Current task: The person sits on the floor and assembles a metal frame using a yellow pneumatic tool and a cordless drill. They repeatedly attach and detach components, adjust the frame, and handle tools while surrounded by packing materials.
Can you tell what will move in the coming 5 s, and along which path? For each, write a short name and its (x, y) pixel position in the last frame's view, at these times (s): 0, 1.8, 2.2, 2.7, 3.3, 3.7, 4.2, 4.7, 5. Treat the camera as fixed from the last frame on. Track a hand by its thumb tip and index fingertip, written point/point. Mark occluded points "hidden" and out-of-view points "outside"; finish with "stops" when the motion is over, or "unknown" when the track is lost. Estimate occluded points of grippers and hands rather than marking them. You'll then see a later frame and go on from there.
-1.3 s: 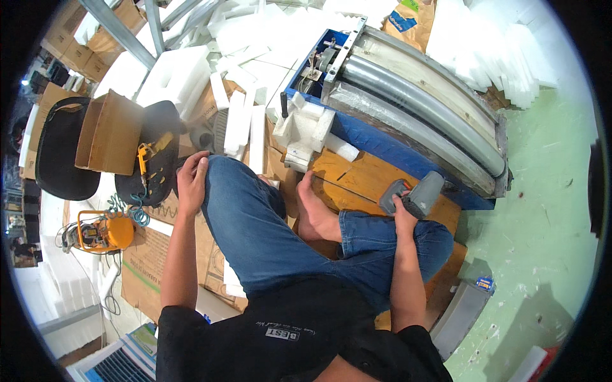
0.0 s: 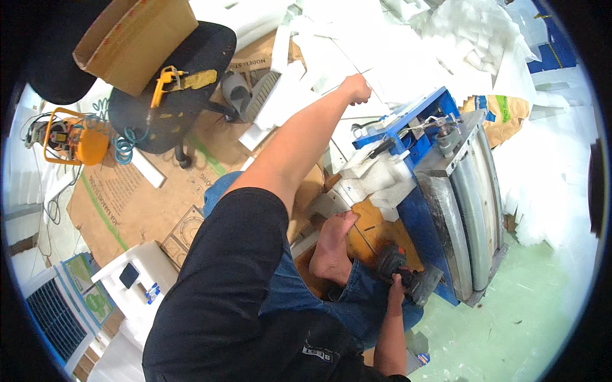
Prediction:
grey cordless drill: (411, 277) (400, 276) (401, 262) (400, 260) (394, 255) (396, 256) (395, 256) (403, 266) (402, 266)
left hand: (375, 92)/(369, 100) outside unknown
right hand: (395, 277)/(398, 272) (385, 272)/(393, 268) (385, 261)/(394, 259) (385, 261)/(398, 255) (384, 255)/(396, 247) (386, 257)/(394, 253) (383, 258)/(395, 253) (391, 264)/(406, 254) (387, 266)/(403, 256)

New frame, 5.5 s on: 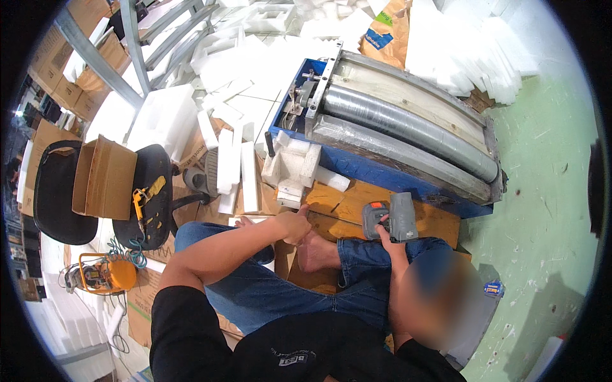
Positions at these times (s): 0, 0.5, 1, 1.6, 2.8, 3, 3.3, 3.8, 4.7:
grey cordless drill: (393, 218) (395, 218) (395, 219) (379, 212) (360, 221) (362, 221) (359, 220) stops
left hand: (295, 241)/(293, 235) (298, 243)/(296, 238) (295, 239)/(301, 239) (284, 261)/(281, 251) (277, 258)/(280, 253) (284, 260)/(291, 254) (259, 255)/(270, 250) (279, 257)/(289, 246) (278, 261)/(284, 245)
right hand: (377, 227)/(384, 221) (379, 226)/(385, 219) (375, 228)/(381, 220) (366, 219)/(371, 212) (352, 235)/(361, 219) (355, 234)/(362, 217) (350, 237)/(360, 215) stops

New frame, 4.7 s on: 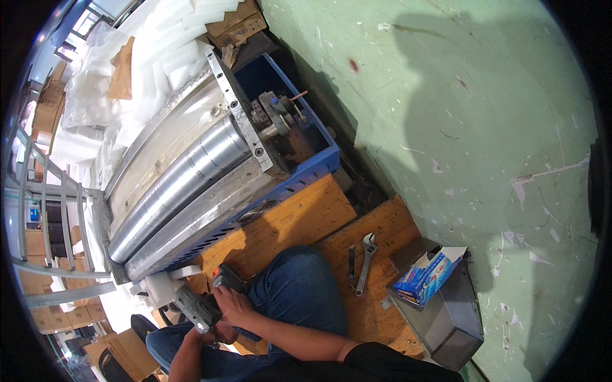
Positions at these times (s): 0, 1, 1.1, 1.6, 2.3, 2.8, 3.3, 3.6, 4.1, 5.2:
left hand: (223, 338)/(224, 323) (231, 344)/(231, 345) (234, 345)/(231, 345) (234, 340)/(228, 341) (220, 313)/(217, 311) (221, 312)/(218, 310) (239, 318)/(236, 318) (244, 316)/(241, 318) (245, 314)/(242, 315) (213, 343)/(214, 332)
right hand: (222, 314)/(215, 289) (227, 311)/(218, 287) (228, 311)/(218, 285) (240, 312)/(237, 295) (394, 302)/(407, 293) (389, 294)/(406, 285) (394, 291)/(409, 282) (401, 288)/(416, 280) (396, 297)/(411, 287) (358, 308)/(350, 296)

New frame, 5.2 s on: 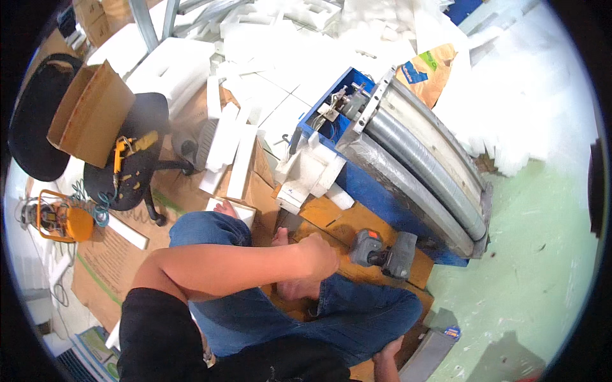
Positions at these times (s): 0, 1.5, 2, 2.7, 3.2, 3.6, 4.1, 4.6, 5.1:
left hand: (318, 277)/(323, 269) (311, 293)/(315, 289) (315, 295)/(325, 286) (319, 296)/(326, 286) (322, 300)/(332, 286) (323, 290)/(332, 282) (321, 289)/(323, 282) (321, 305)/(333, 292) (313, 291)/(319, 284)
right hand: (403, 331)/(389, 322) (418, 298)/(415, 298) (419, 298)/(416, 297) (420, 298)/(417, 297) (422, 297)/(419, 296) (413, 303)/(422, 294) (394, 330)/(410, 316) (406, 325)/(419, 317) (391, 327)/(400, 312)

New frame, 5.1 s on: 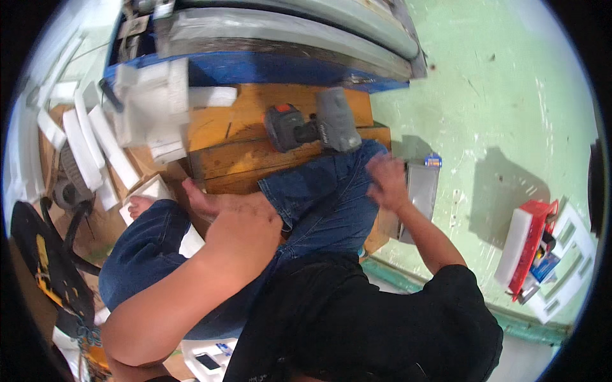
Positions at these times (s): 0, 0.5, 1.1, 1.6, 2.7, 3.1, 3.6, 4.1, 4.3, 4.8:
yellow air blow gun with coiled hose: (46, 285) (46, 285) (46, 285) (46, 285) (44, 277) (26, 260) (60, 73) (93, 70) (109, 43) (127, 38)
left hand: (267, 234)/(267, 219) (247, 230)/(247, 205) (247, 228)/(252, 208) (253, 227)/(249, 214) (52, 266)/(48, 290) (33, 248)/(27, 259) (87, 79)/(80, 81) (82, 82)/(83, 64) (95, 56)/(100, 35) (114, 50)/(121, 24)
right hand: (368, 192)/(368, 172) (360, 196)/(373, 175) (375, 225)/(375, 223) (346, 219)/(370, 211) (361, 208)/(380, 202) (356, 210)/(371, 202) (360, 208)/(372, 203) (373, 209)/(380, 204) (371, 210)/(378, 203) (368, 212)/(376, 207)

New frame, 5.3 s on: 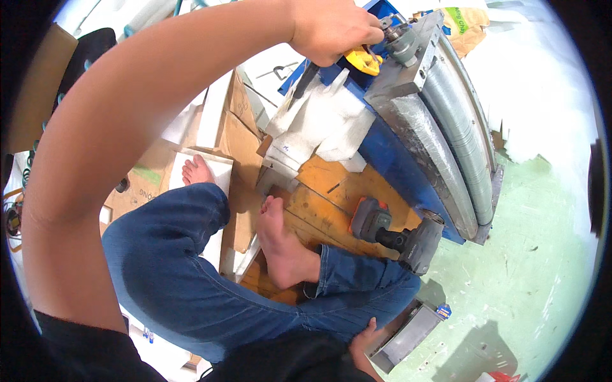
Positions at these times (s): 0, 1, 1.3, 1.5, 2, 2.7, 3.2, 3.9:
yellow air blow gun with coiled hose: (362, 58) (465, 12) (473, 16) (476, 21) (456, 2) outside (439, 10) outside
left hand: (334, 52)/(356, 38) (405, 25)/(398, 22) (418, 32)/(407, 29) (417, 34)/(406, 32) (386, 10)/(376, 13) outside outside outside
right hand: (375, 319)/(383, 318) (370, 317)/(379, 314) (371, 317)/(380, 315) (371, 318)/(380, 316) (369, 317)/(378, 315) (363, 314)/(382, 317) stops

